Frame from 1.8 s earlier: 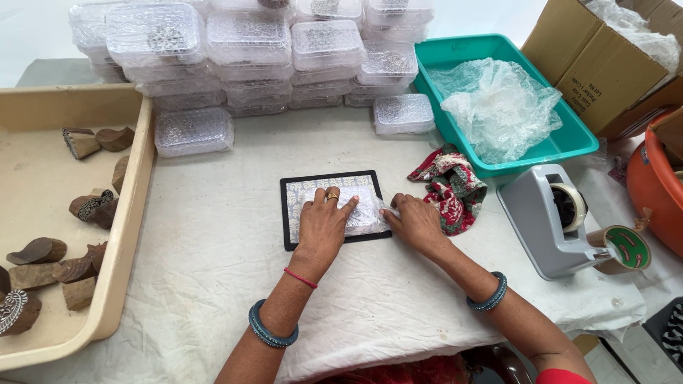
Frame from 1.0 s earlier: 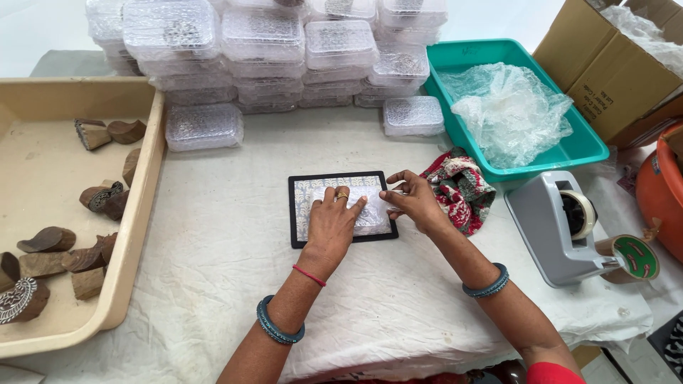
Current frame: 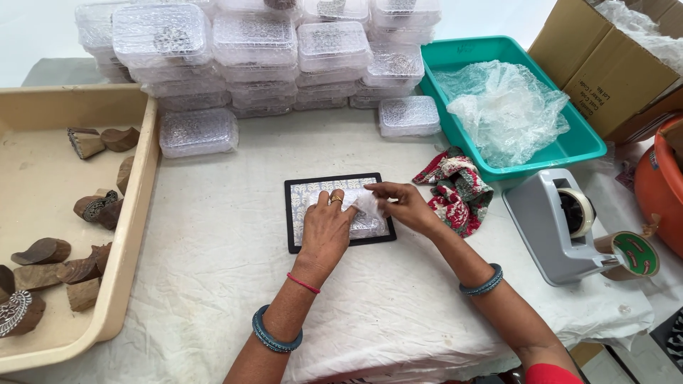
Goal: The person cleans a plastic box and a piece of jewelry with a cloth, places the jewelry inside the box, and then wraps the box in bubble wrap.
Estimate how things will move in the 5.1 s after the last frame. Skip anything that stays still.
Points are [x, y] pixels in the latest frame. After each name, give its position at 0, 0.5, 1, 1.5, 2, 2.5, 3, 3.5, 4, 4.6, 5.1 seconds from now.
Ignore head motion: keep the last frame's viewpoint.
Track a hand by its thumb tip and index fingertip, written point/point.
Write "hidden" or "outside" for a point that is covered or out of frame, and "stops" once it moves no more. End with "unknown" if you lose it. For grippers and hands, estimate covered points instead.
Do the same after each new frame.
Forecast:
left hand: [340, 221]/[351, 209] [343, 219]/[348, 192] [361, 238]/[356, 211] [361, 244]/[349, 219] [362, 243]/[351, 216] [359, 243]/[350, 211] [331, 224]/[334, 214] [350, 236]/[347, 210] [357, 247]/[346, 214] [362, 252]/[352, 214] [365, 254]/[356, 215]
right hand: [371, 206]/[364, 189] [362, 212]/[362, 197] [362, 205]/[361, 199] [350, 199]/[354, 181] [388, 207]/[377, 191] [370, 219]/[364, 198] [357, 219]/[357, 202] [350, 211]/[350, 199] [351, 206]/[354, 199] [369, 178]/[368, 179] [369, 226]/[360, 207]

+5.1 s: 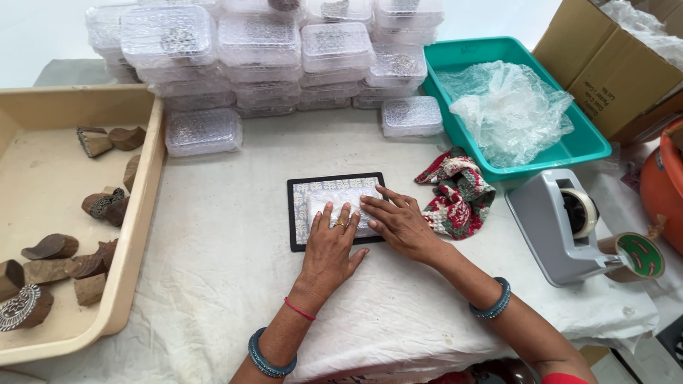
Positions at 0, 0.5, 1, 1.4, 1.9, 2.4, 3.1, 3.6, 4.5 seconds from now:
strip of clear tape: hidden hidden hidden hidden hidden [621, 246] [604, 266] [612, 266] [337, 206]
right hand: [370, 225]/[361, 205] [353, 210]/[350, 200] [528, 214]/[525, 209] [609, 242]/[604, 248] [601, 243]/[597, 250] [634, 251]/[628, 253] [608, 275]/[608, 283] [610, 275]/[618, 281] [337, 204]/[352, 205]

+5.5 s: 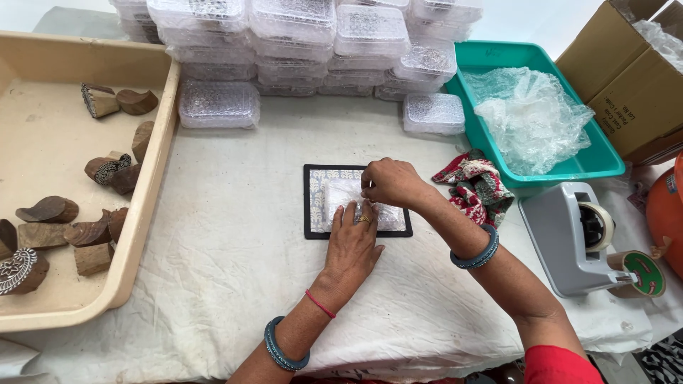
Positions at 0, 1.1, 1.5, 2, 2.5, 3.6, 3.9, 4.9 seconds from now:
strip of clear tape: hidden hidden hidden hidden hidden [628, 266] [620, 288] [565, 267]
left hand: [381, 246]/[372, 204] [379, 244]/[375, 207] [382, 238]/[374, 209] [341, 208]/[340, 198] [341, 213]/[338, 198] stops
right hand: [369, 195]/[370, 188] [373, 198]/[392, 175] [399, 202]/[404, 181] [417, 229]/[416, 210] [638, 264]/[635, 262] [644, 276]/[634, 278] [625, 297]/[619, 302] [572, 265]/[573, 263]

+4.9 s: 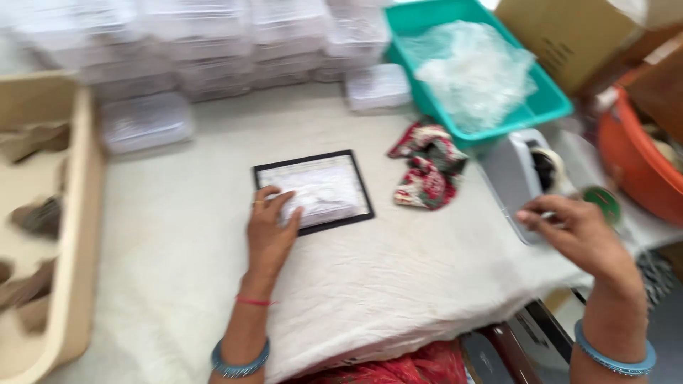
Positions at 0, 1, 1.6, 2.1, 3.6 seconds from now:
strip of clear tape: [519, 218] [305, 195] [310, 190] [316, 191] hidden
left hand: [298, 209]/[290, 195] [303, 208]/[294, 192] [303, 210]/[301, 197] [303, 209]/[301, 196] [287, 199]/[268, 178]
right hand: [524, 215]/[526, 212] [309, 198]/[318, 192] [321, 194]/[313, 178] [324, 195]/[331, 184] [341, 201]/[335, 152]

